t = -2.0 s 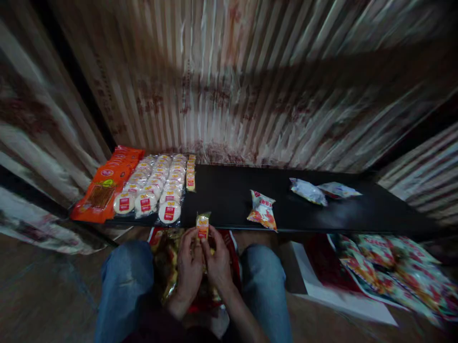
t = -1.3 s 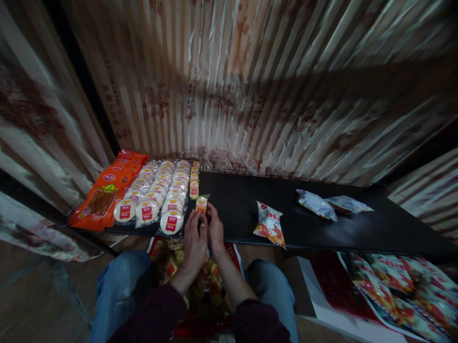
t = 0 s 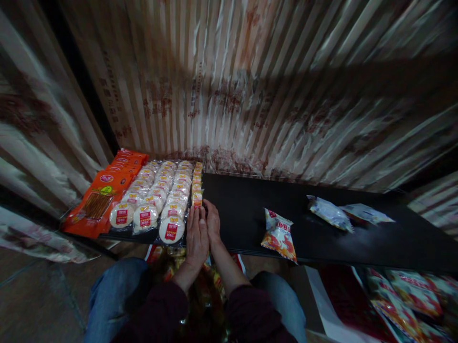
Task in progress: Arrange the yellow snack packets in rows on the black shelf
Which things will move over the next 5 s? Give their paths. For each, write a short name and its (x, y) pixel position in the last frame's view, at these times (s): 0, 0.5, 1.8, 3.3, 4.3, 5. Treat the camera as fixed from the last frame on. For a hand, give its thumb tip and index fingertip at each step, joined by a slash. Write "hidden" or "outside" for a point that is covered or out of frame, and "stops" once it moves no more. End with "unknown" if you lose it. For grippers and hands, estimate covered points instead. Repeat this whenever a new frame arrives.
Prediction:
left hand: (202, 221)/(199, 208) (202, 219)/(198, 207) (201, 216)/(197, 203) (203, 218)/(199, 203) (187, 288)/(191, 275) (198, 303)/(196, 284)
right hand: (204, 210)/(203, 201) (204, 201)/(200, 196) (201, 205)/(200, 198) (205, 190)/(203, 189) (205, 292)/(197, 272) (209, 288)/(201, 281)

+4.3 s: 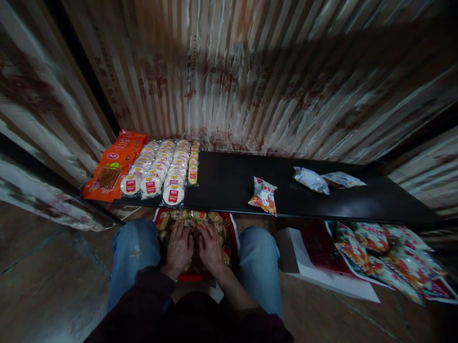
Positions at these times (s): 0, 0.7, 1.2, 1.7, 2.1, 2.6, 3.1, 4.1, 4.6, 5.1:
left hand: (189, 236)/(192, 228) (199, 247)/(197, 235) (191, 243)/(193, 232) (191, 236)/(186, 224) (191, 230)/(189, 224) (192, 233)/(187, 227) (192, 232)/(186, 226) (189, 233)/(187, 226) (191, 233)/(186, 225) (196, 237)/(194, 228)

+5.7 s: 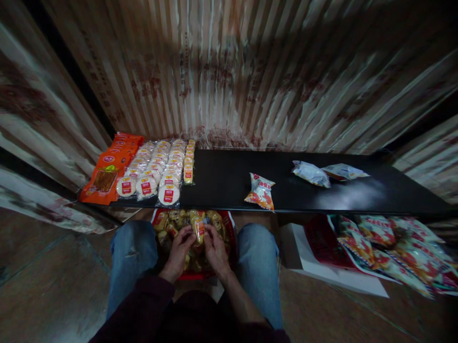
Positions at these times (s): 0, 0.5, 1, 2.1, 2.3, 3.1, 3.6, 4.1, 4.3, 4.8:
small yellow snack packet: (198, 230) (199, 230) (198, 227) (194, 216) (194, 212) (194, 209) (194, 201) (193, 190) (192, 188) (190, 180)
left hand: (197, 235)/(195, 228) (195, 233)/(194, 230) (195, 231)/(193, 231) (190, 225)/(190, 223) (191, 221)/(191, 218) (193, 221)/(195, 215) (190, 211)/(191, 207) (188, 204)/(190, 193) (189, 200)/(190, 191) (191, 195)/(192, 188)
right hand: (206, 233)/(202, 227) (204, 233)/(200, 227) (203, 231)/(201, 225) (197, 225)/(199, 219) (197, 221)/(200, 216) (198, 221)/(198, 215) (197, 210)/(200, 202) (196, 197)/(196, 189) (195, 195)/(196, 186) (194, 191)/(193, 183)

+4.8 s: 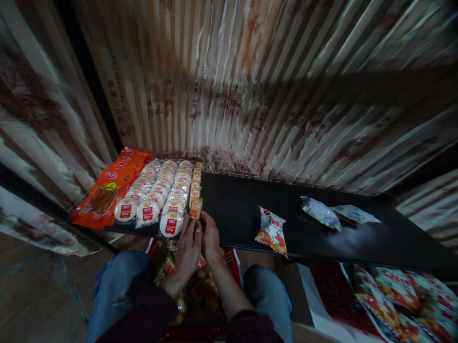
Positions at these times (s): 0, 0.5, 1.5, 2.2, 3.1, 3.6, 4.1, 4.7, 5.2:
round white rice cracker packet: (171, 225) (171, 225) (171, 225) hidden (162, 236) (165, 230) (167, 226) (172, 218) (173, 217)
left hand: (197, 228)/(197, 218) (196, 232)/(196, 221) (194, 233)/(194, 217) (182, 239)/(176, 222) (169, 240)/(173, 237) (168, 230)/(173, 223) (164, 231)/(160, 216) (170, 226)/(168, 213) (173, 226)/(173, 214)
right hand: (200, 223)/(198, 213) (200, 222)/(198, 212) (199, 208)/(200, 201) (198, 210)/(199, 203) (177, 266)/(172, 248) (176, 255)/(171, 251) (177, 233)/(171, 234) (177, 231)/(178, 249) (194, 222)/(196, 208)

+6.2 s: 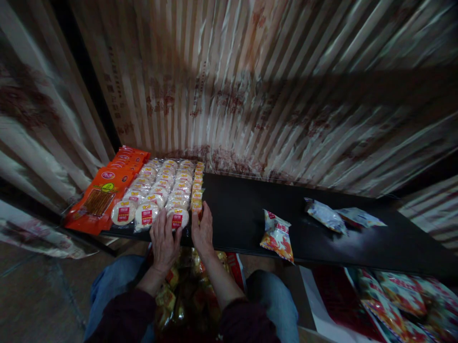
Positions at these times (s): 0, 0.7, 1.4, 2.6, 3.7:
left hand: (179, 228)/(173, 214) (182, 230)/(175, 213) (181, 227)/(176, 210) (182, 228)/(177, 210) (198, 223)/(200, 205)
right hand: (196, 212)/(203, 202) (197, 206)/(205, 198) (195, 204)/(201, 195) (195, 205)/(199, 197) (209, 187)/(208, 184)

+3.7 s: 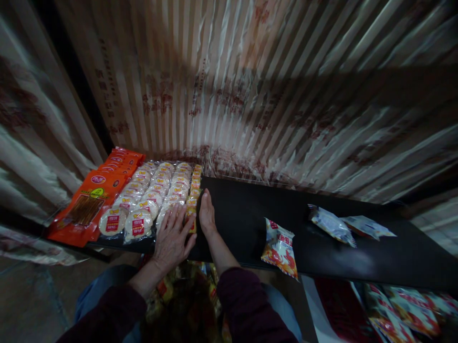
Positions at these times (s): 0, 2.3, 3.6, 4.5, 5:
round white rice cracker packet: (170, 221) (168, 223) (167, 232) stops
left hand: (193, 234)/(196, 214) (191, 234)/(193, 214) (179, 293)/(194, 276) (180, 318)/(194, 300) (178, 303)/(187, 284)

